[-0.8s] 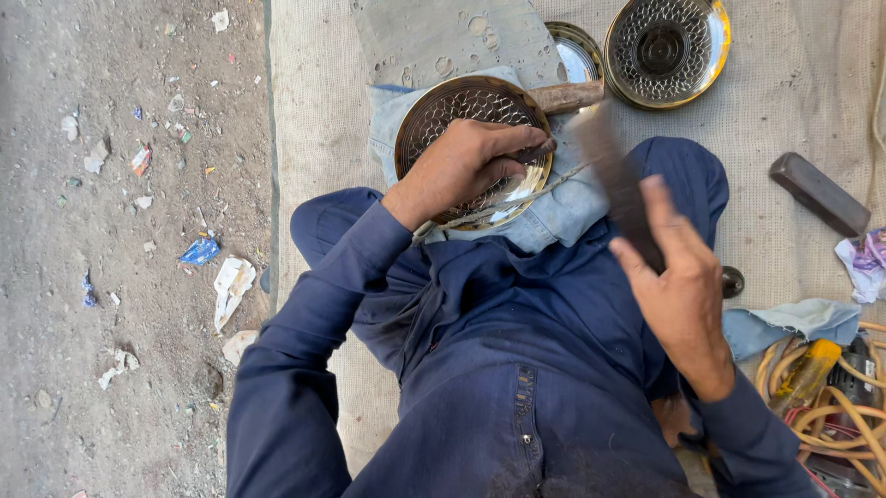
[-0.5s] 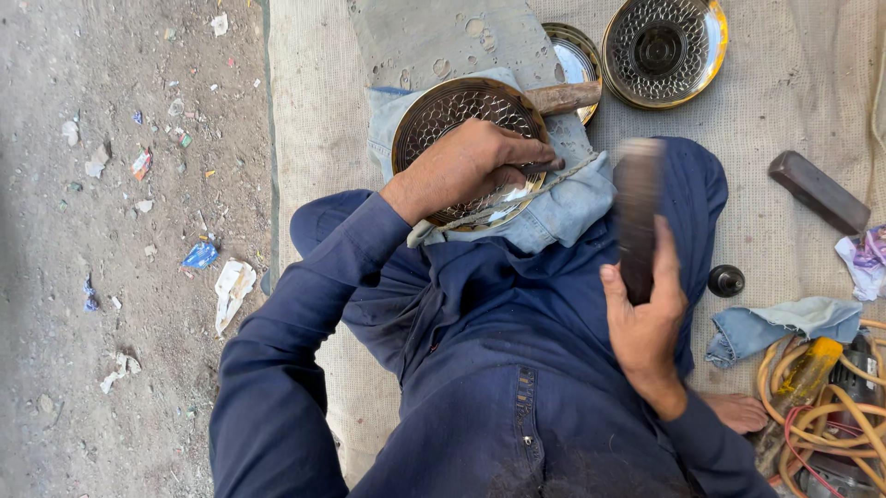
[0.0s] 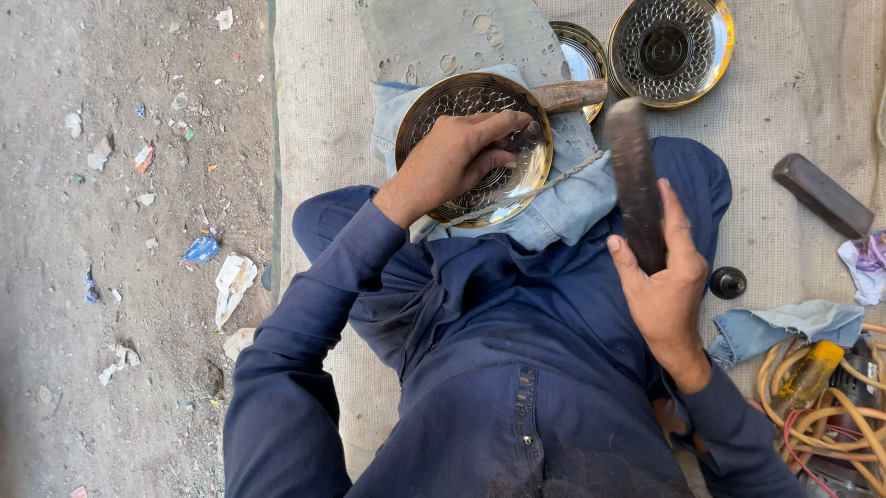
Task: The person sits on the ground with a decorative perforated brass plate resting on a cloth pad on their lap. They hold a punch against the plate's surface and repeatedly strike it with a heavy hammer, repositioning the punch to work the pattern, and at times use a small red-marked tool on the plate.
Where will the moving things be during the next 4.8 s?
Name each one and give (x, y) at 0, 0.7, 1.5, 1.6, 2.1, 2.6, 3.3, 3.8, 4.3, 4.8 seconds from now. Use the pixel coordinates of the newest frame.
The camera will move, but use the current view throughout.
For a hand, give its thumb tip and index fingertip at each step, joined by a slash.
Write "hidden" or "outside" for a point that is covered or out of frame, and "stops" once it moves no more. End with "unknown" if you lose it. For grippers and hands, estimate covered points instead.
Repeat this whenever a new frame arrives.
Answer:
dark wooden hammer bar: (637, 187) (597, 136) (587, 157) (613, 160) (606, 181) (624, 236) (590, 216) (648, 177) (583, 130) (611, 182)
small red-marked metal punch: (522, 137) (487, 131) (466, 140) (463, 142) (519, 144) (539, 176) (527, 162) (503, 142) (489, 136) (501, 155)
left hand: (517, 163)/(531, 114) (494, 157)/(484, 118) (481, 160)/(467, 146) (480, 162)/(462, 134) (515, 172)/(523, 129) (521, 194)/(554, 164) (515, 182)/(549, 146) (502, 169)/(512, 129) (492, 166)/(490, 124) (480, 165)/(462, 132)
right hand: (611, 238)/(666, 180) (601, 192)/(596, 111) (579, 193)/(554, 115) (594, 200)/(565, 126) (614, 234)/(644, 158) (579, 288)/(629, 235) (581, 264)/(639, 208) (609, 227)/(677, 168) (597, 205)/(599, 126) (586, 208)/(559, 132)

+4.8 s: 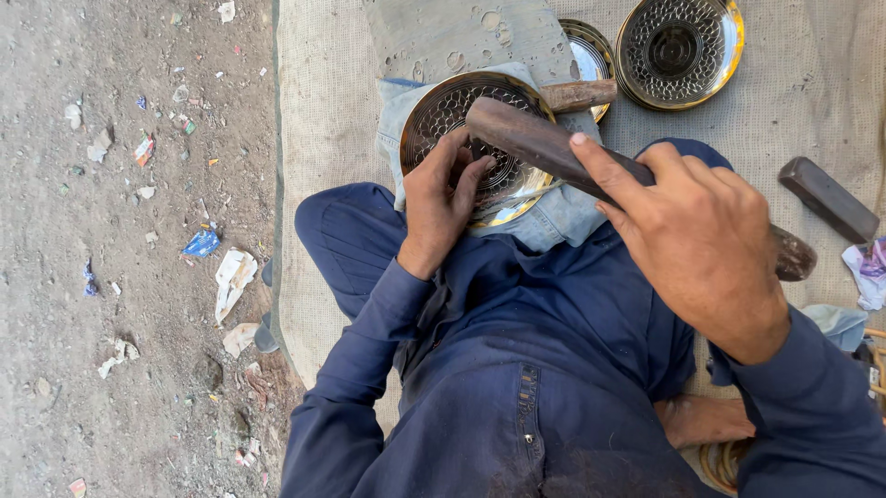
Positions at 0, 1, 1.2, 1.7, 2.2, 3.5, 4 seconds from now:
dark wooden hammer bar: (623, 183) (613, 248) (595, 255) (588, 232) (613, 175) (515, 132) (570, 122)
small red-marked metal punch: (510, 153) (533, 189) (529, 193) (530, 173) (505, 140) (394, 118) (471, 139)
left hand: (488, 163)/(471, 129) (512, 205)/(550, 183) (514, 205)/(553, 188) (519, 187)/(553, 163) (500, 171)/(513, 131) (413, 121)/(390, 106) (493, 159)/(477, 129)
right hand: (597, 208)/(572, 131) (576, 294)/(625, 243) (579, 295)/(625, 246) (575, 277)/(631, 226) (588, 229)/(642, 157) (524, 199)/(547, 133) (571, 187)/(603, 114)

